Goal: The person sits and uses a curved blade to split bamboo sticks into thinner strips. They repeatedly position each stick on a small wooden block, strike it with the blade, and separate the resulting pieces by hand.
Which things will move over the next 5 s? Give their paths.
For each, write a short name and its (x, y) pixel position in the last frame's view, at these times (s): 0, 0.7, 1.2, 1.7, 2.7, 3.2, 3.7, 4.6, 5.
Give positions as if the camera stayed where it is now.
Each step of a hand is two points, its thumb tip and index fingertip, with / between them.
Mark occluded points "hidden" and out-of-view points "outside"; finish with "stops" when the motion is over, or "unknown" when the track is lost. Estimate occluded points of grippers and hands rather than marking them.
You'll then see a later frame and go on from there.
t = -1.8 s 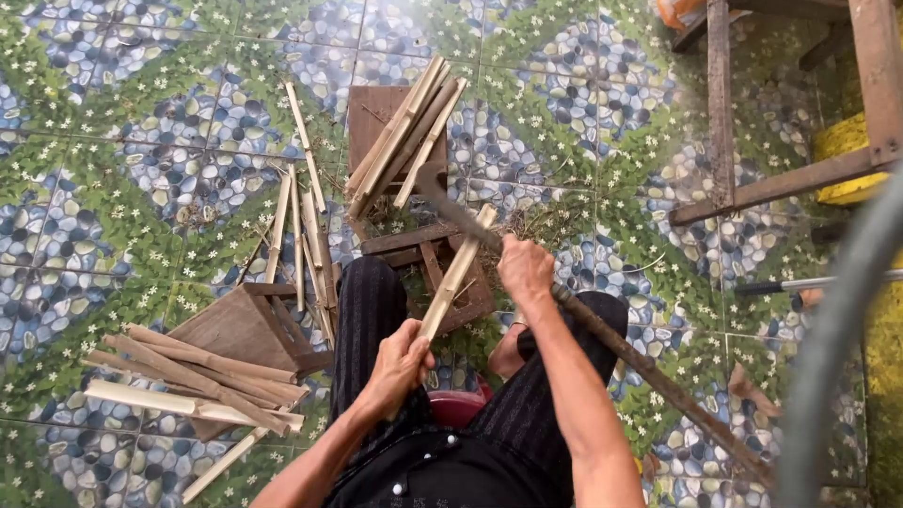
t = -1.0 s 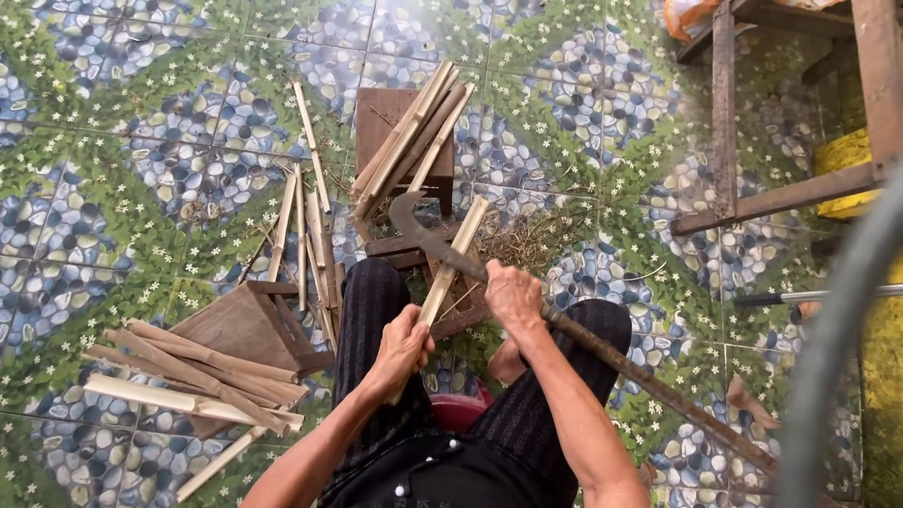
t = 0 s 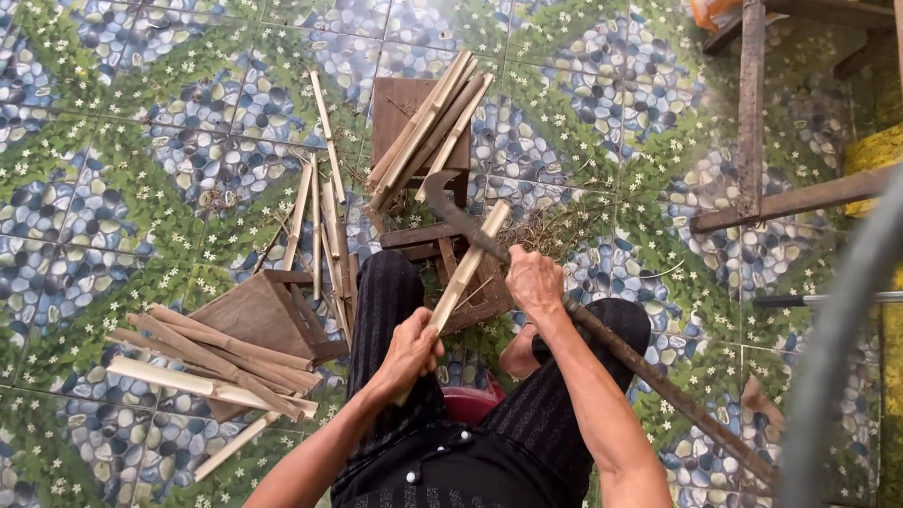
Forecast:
long-handled curved billhook: (576, 310) (572, 318) (602, 320) (597, 318) (587, 317) (597, 316) (593, 325) (578, 317) (594, 308)
split bamboo strip: (453, 292) (459, 280) (474, 301) (466, 265) (455, 276) (450, 289) (456, 290) (455, 277) (469, 288)
left hand: (434, 331)/(443, 331) (441, 313)/(451, 313) (470, 341)/(459, 337) (461, 295)/(464, 311) (448, 303)/(434, 305) (444, 313)/(431, 315) (448, 317)/(435, 322) (450, 307)/(440, 312) (462, 317)/(450, 320)
right hand: (517, 266)/(512, 270) (509, 269)/(509, 281) (535, 244)/(549, 245) (541, 253)/(541, 244) (535, 255)/(531, 268) (549, 247)/(543, 260) (540, 261)/(535, 270) (516, 272)/(512, 275) (547, 252)/(542, 256)

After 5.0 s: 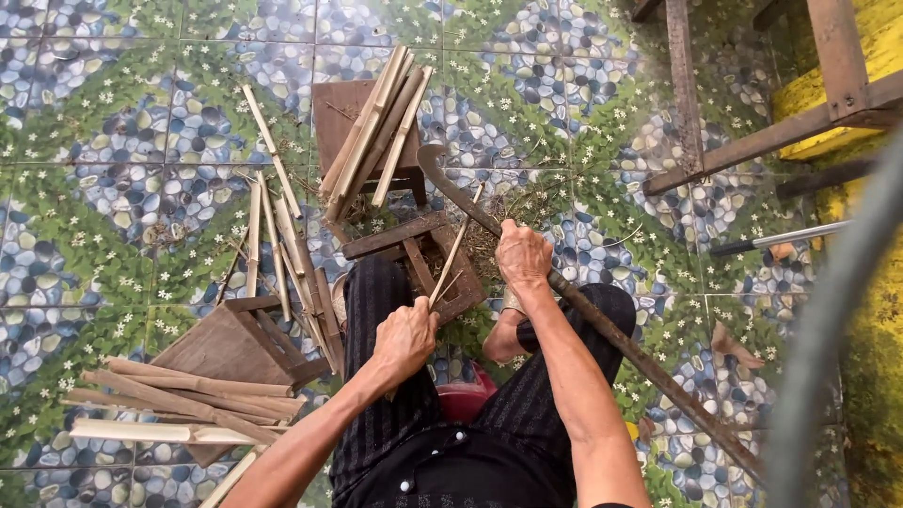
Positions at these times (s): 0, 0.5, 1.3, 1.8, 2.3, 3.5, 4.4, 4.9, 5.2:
long-handled curved billhook: (563, 285) (587, 283) (571, 284) (576, 292) (559, 307) (547, 330) (542, 329) (555, 313) (510, 326)
split bamboo strip: (439, 286) (430, 270) (442, 283) (450, 287) (439, 259) (443, 272) (442, 277) (418, 286) (407, 289)
left hand: (436, 317)/(425, 322) (419, 314)/(407, 316) (437, 319)/(426, 324) (438, 333)/(427, 335) (431, 293)/(419, 296) (442, 291)/(447, 295) (449, 292)/(451, 307) (420, 298)/(429, 290) (418, 286)/(422, 282)
right hand: (510, 238)/(506, 242) (536, 208)/(541, 222) (517, 233)/(515, 241) (530, 223)/(526, 236) (495, 247)/(503, 258) (492, 288)/(490, 275) (476, 291)/(479, 293) (496, 260)/(501, 268) (465, 274)/(465, 279)

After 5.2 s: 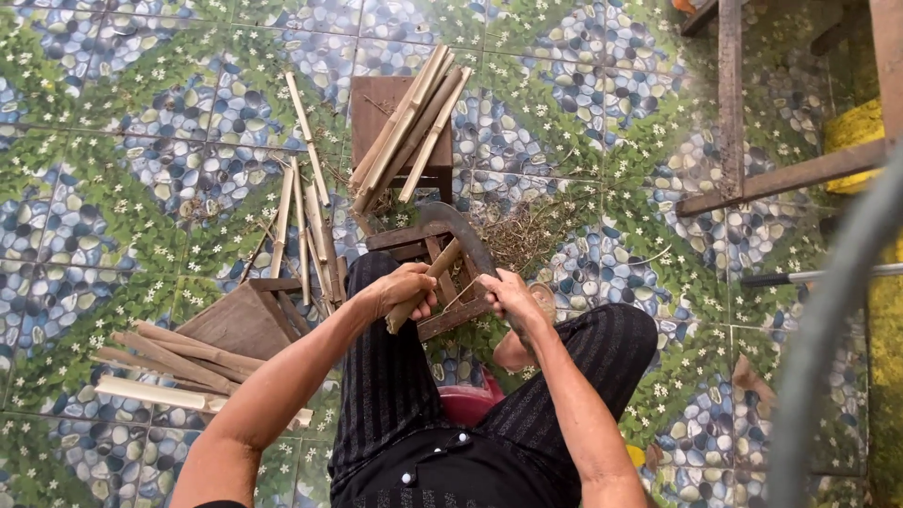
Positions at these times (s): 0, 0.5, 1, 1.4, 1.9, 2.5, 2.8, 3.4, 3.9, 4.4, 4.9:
long-handled curved billhook: (522, 333) (491, 334) (497, 333) (510, 350) (518, 347) (526, 349) (526, 330) (476, 318) (424, 334) (421, 343) (416, 343)
split bamboo strip: (423, 285) (414, 271) (429, 252) (444, 245) (438, 252) (442, 246) (430, 244) (422, 293) (409, 341) (399, 341) (391, 339)
small square wooden stool: (444, 278) (444, 278) (444, 278) (444, 278) (444, 278) (444, 278) (444, 278) (444, 278) (444, 278) (426, 261) (446, 249)
left hand: (434, 283)/(438, 279) (419, 248)/(420, 258) (434, 249)/(434, 241) (445, 239)/(454, 236) (425, 253)/(436, 247) (430, 253)/(442, 249) (408, 244)/(419, 239) (404, 253)/(404, 252) (398, 291)/(399, 288) (389, 294)/(389, 302) (379, 297)/(369, 321)
right hand: (483, 276)/(481, 281) (473, 286)/(468, 300) (478, 294)/(473, 296) (490, 304)/(487, 296) (506, 302)/(498, 294) (515, 308)/(508, 299) (517, 292)/(511, 288) (456, 276)/(449, 278) (412, 310)/(407, 297) (517, 300)/(511, 267) (483, 316)/(495, 293)

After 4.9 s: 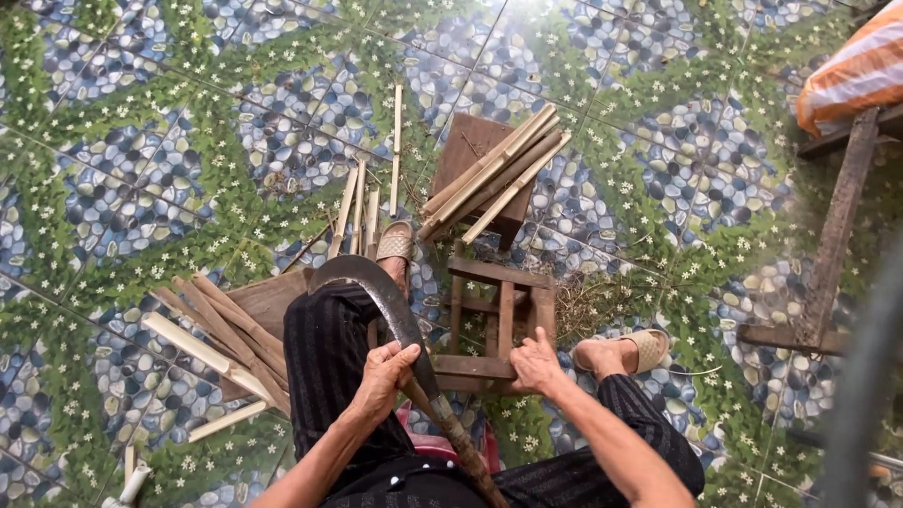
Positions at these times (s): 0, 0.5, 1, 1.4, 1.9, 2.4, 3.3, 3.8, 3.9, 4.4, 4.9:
long-handled curved billhook: (437, 405) (432, 407) (420, 416) (423, 413) (433, 419) (429, 429) (540, 408) (463, 395) (463, 392) (465, 381) (452, 401)
split bamboo strip: (415, 392) (411, 395) (393, 399) (397, 399) (407, 405) (402, 414) (421, 360) (428, 333) (426, 335) (420, 337) (422, 342)
small square wooden stool: (495, 323) (511, 336) (468, 351) (489, 328) (477, 337) (482, 337) (486, 347) stops
left hand: (417, 347)/(400, 367) (411, 353)/(389, 372) (392, 363)/(373, 381) (394, 360)/(403, 367) (406, 362)/(388, 382) (399, 372)/(381, 394) (379, 340)/(404, 334) (396, 303)/(410, 295) (395, 308)/(412, 298) (386, 318)/(403, 322) (388, 317)/(407, 325)
right hand: (506, 387)/(525, 368) (467, 361)/(474, 349) (398, 377)/(406, 363) (411, 328)/(425, 317) (531, 358)/(511, 358) (531, 358)/(540, 356) (530, 388)/(522, 373) (464, 401)/(465, 367) (466, 399)/(464, 369) (461, 381)/(462, 381) (445, 398)/(442, 396)

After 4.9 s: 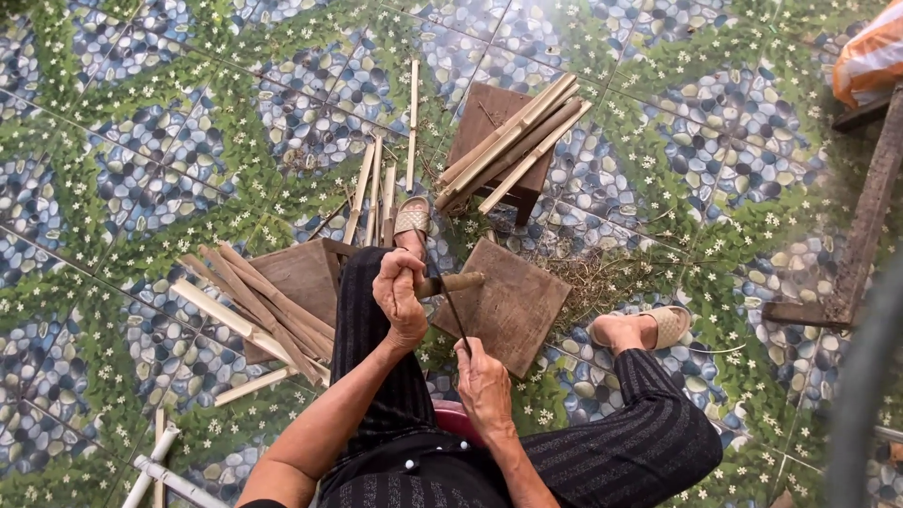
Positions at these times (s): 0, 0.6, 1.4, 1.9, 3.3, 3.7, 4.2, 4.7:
long-handled curved billhook: (468, 353) (483, 338) (477, 339) (488, 332) (485, 349) (476, 349) (480, 351) (489, 354)
split bamboo strip: (439, 285) (444, 289) (438, 288) (452, 282) (456, 292) (454, 288) (454, 290) (462, 293)
left hand: (406, 260)/(425, 269) (411, 267)/(429, 266) (419, 268)/(428, 234) (439, 272)/(439, 216) (440, 295)/(456, 239) (430, 288)/(445, 233) (440, 298)/(451, 237) (459, 303)/(478, 238)
right hand: (462, 350)/(458, 349) (476, 336)/(475, 334) (468, 338)/(466, 335) (480, 334)/(481, 332) (471, 345)/(475, 346) (461, 344)/(467, 348) (468, 344)/(471, 347) (472, 350)/(476, 352)

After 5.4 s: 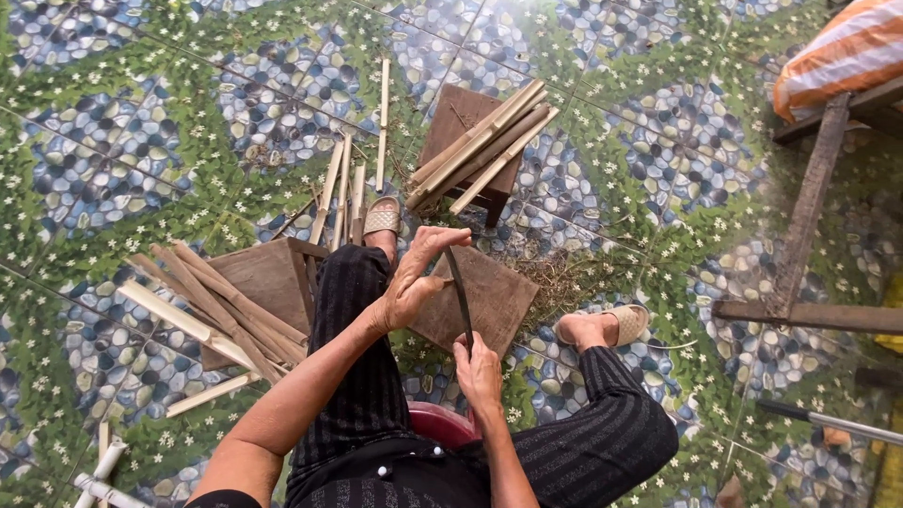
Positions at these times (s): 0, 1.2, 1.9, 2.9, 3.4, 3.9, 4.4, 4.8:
long-handled curved billhook: (470, 347) (486, 357) (484, 354) (478, 351) (484, 352) (482, 355) (482, 352) (479, 348)
left hand: (441, 282)/(469, 232) (491, 283)/(520, 278) (478, 264)/(506, 259) (463, 259)/(487, 257) (479, 260)/(504, 257) (477, 258)/(503, 255) (476, 254)/(502, 253) (471, 257)/(495, 255)
right hand: (458, 345)/(457, 345) (477, 346)/(474, 353) (474, 343)/(471, 349) (467, 342)/(464, 348) (472, 338)/(467, 348) (471, 344)/(470, 353) stops

